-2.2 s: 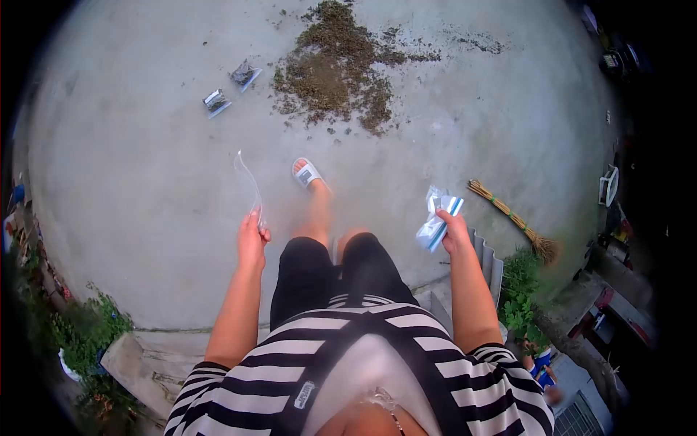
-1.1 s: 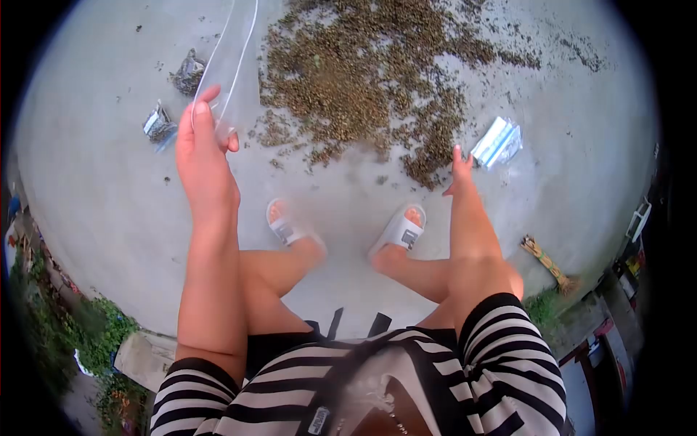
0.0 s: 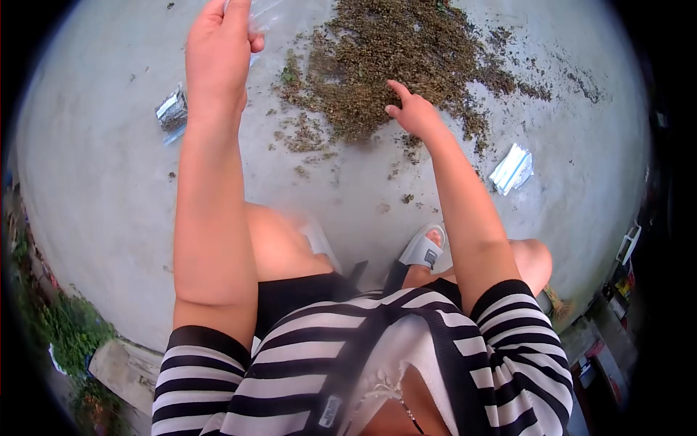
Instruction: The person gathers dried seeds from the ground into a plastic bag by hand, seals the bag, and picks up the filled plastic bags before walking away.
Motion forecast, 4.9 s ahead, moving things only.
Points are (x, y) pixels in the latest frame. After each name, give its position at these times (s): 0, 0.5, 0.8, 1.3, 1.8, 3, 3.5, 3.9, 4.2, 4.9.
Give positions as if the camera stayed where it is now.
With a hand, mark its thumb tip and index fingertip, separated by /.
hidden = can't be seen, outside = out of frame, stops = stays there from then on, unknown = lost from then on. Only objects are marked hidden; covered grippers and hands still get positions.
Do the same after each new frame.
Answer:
large clear zip bag: (265, 13) outside outside (316, 21) (280, 32) (280, 56) stops
pile of dried seeds: (387, 63) (393, 41) (385, 50) (407, 50) (398, 26) (406, 41) (406, 46) (397, 46) (412, 57) (407, 58)
left hand: outside outside outside (276, 26)/(280, 25) (265, 83)/(260, 79) (395, 36)/(373, 26) (405, 44)/(402, 24) (408, 100)/(407, 53) (396, 56)/(393, 31) (379, 69)/(377, 42)
right hand: (382, 118)/(384, 90) (378, 115)/(351, 104) (469, 100)/(453, 75) (481, 96)/(496, 81) (403, 48)/(400, 25) (440, 50)/(430, 29) (436, 50)/(421, 29) (432, 87)/(416, 58) (445, 56)/(427, 31) (450, 73)/(439, 30)

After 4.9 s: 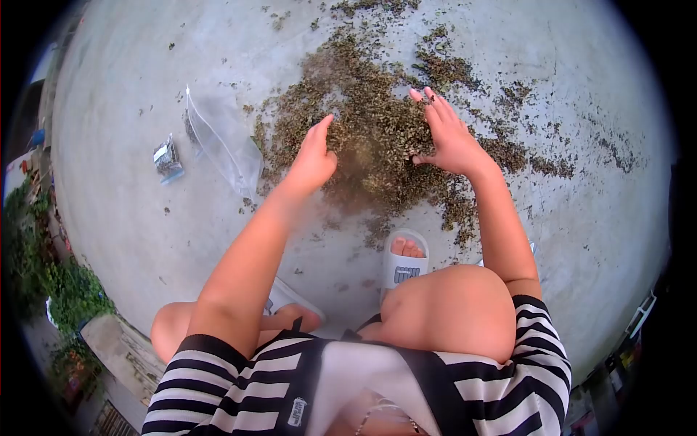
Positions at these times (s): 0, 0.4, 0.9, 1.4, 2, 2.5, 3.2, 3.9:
large clear zip bag: (224, 141) (224, 141) (224, 141) (224, 141) (224, 141) (271, 121) (355, 129) (255, 105)
pile of dried seeds: (370, 136) (361, 136) (357, 125) (353, 130) (349, 134) (356, 131) (385, 147) (352, 127)
left hand: (334, 151)/(335, 117) (364, 152)/(353, 120) (368, 163)/(352, 126) (359, 149)/(330, 102) (204, 155)/(190, 148) (260, 140)/(253, 120) (327, 126)/(331, 111) (278, 142)/(260, 116)
right hand: (418, 159)/(409, 100) (393, 151)/(376, 124) (385, 159)/(370, 133) (364, 147)/(351, 102) (369, 147)/(357, 120) (394, 124)/(391, 92) (335, 137)/(364, 92) (379, 193)/(364, 163)

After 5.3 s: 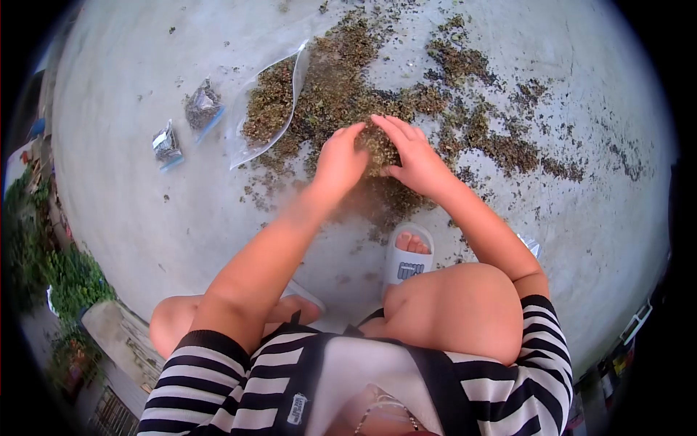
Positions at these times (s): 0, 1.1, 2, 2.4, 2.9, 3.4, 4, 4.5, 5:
large clear zip bag: (270, 105) (270, 105) (270, 105) (270, 105) (278, 107) (318, 123) (291, 135) (291, 139) (270, 131)
pile of dried seeds: (365, 131) (356, 128) (365, 143) (356, 129) (363, 144) (373, 186) (383, 152) (377, 137) (376, 149)
left hand: (361, 154)/(358, 124) (377, 162)/(360, 123) (357, 164)/(326, 105) (378, 156)/(367, 130) (249, 119)/(233, 98) (287, 128)/(287, 113) (246, 141)/(232, 129) (287, 171)/(278, 175) (246, 163)/(256, 162)
right hand: (388, 172)/(374, 118) (382, 161)/(368, 128) (394, 165)/(383, 99) (375, 162)/(364, 120) (366, 128)/(373, 103) (306, 154)/(312, 112) (408, 88)/(416, 61) outside (382, 201)/(360, 164)

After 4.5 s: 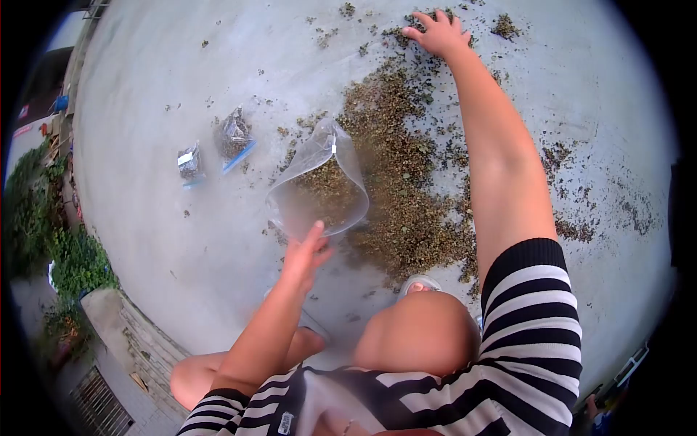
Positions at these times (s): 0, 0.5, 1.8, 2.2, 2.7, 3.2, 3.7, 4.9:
large clear zip bag: (321, 187) (301, 175) (311, 189) (311, 189) (311, 189) (311, 189) (312, 178) (314, 202)
pile of dried seeds: (403, 191) (401, 208) (417, 233) (416, 235) (411, 225) (406, 227) (409, 222) (399, 217)
left hand: (315, 221)/(304, 219) (274, 204)/(283, 203) (384, 216)/(382, 185) (398, 247)/(402, 213) (399, 248)/(400, 211) (407, 262)/(382, 225) (297, 228)/(287, 218) (295, 227)/(292, 222)
right hand: (403, 35)/(415, 14) (401, 259)/(386, 223) (428, 204)/(431, 178) (444, 249)/(432, 226) (418, 256)/(419, 215) (404, 256)/(407, 225) (318, 239)/(328, 184) (432, 234)/(420, 211)

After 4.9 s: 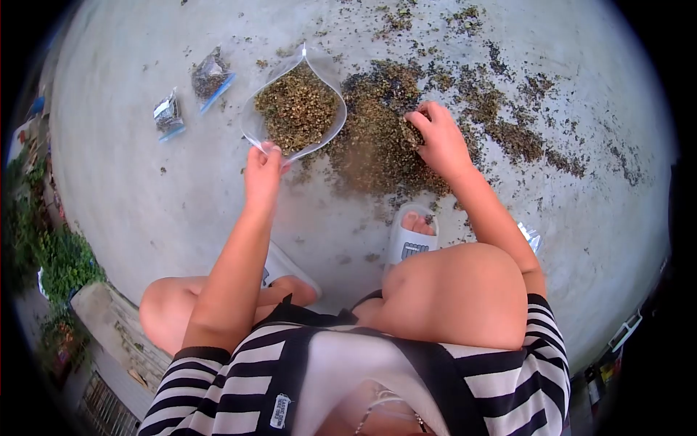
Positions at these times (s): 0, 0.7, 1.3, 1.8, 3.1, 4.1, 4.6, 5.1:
large clear zip bag: (296, 106) (295, 105) (295, 105) (295, 105) (320, 62) (292, 61) stops
pile of dried seeds: (387, 129) (391, 131) (389, 133) (357, 127) (387, 130) (387, 130) (401, 119) (400, 121)
left hand: (275, 148)/(272, 147) (361, 188)/(356, 144) (369, 169)/(354, 126) (323, 143)/(320, 105) (233, 107)/(244, 87) (349, 135)/(326, 106) (373, 127)/(356, 92) (370, 111)/(348, 75)
right hand: (422, 148)/(408, 120) (417, 188)/(398, 153) (409, 169)/(400, 107) (352, 140)/(332, 99) (401, 15)/(398, 5) (493, 106)/(513, 91) (429, 89)/(436, 60) outside

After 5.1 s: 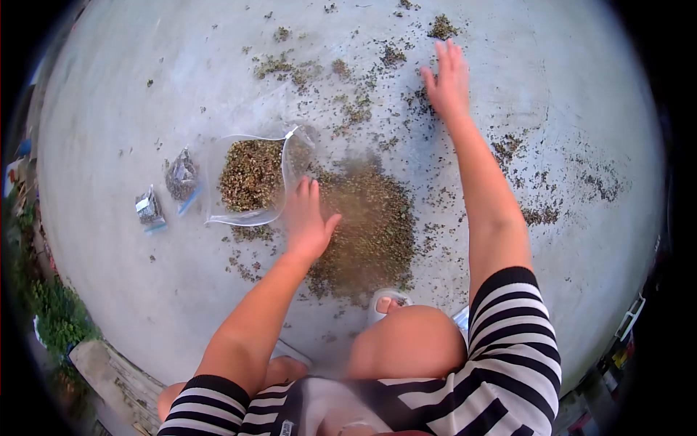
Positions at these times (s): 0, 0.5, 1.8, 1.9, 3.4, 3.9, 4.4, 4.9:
large clear zip bag: (256, 177) (256, 177) (256, 177) (256, 177) (254, 175) (299, 213) (324, 221) (333, 220)
pile of dried seeds: (365, 229) (364, 220) (356, 233) (352, 238) (363, 279) stops
left hand: (337, 215)/(312, 181) (336, 218)/(314, 180) (350, 261)/(344, 226) (351, 263)/(340, 230) (216, 202)/(202, 194) (224, 244)/(230, 224) (322, 248)/(329, 228) (323, 248)/(313, 211)
right hand: (420, 70)/(437, 45) (348, 108)/(349, 95) (368, 256)/(352, 227) (371, 258)/(357, 228) (297, 154)/(292, 136) (380, 185)/(381, 180) (389, 214)/(387, 208) (394, 208)/(392, 202)

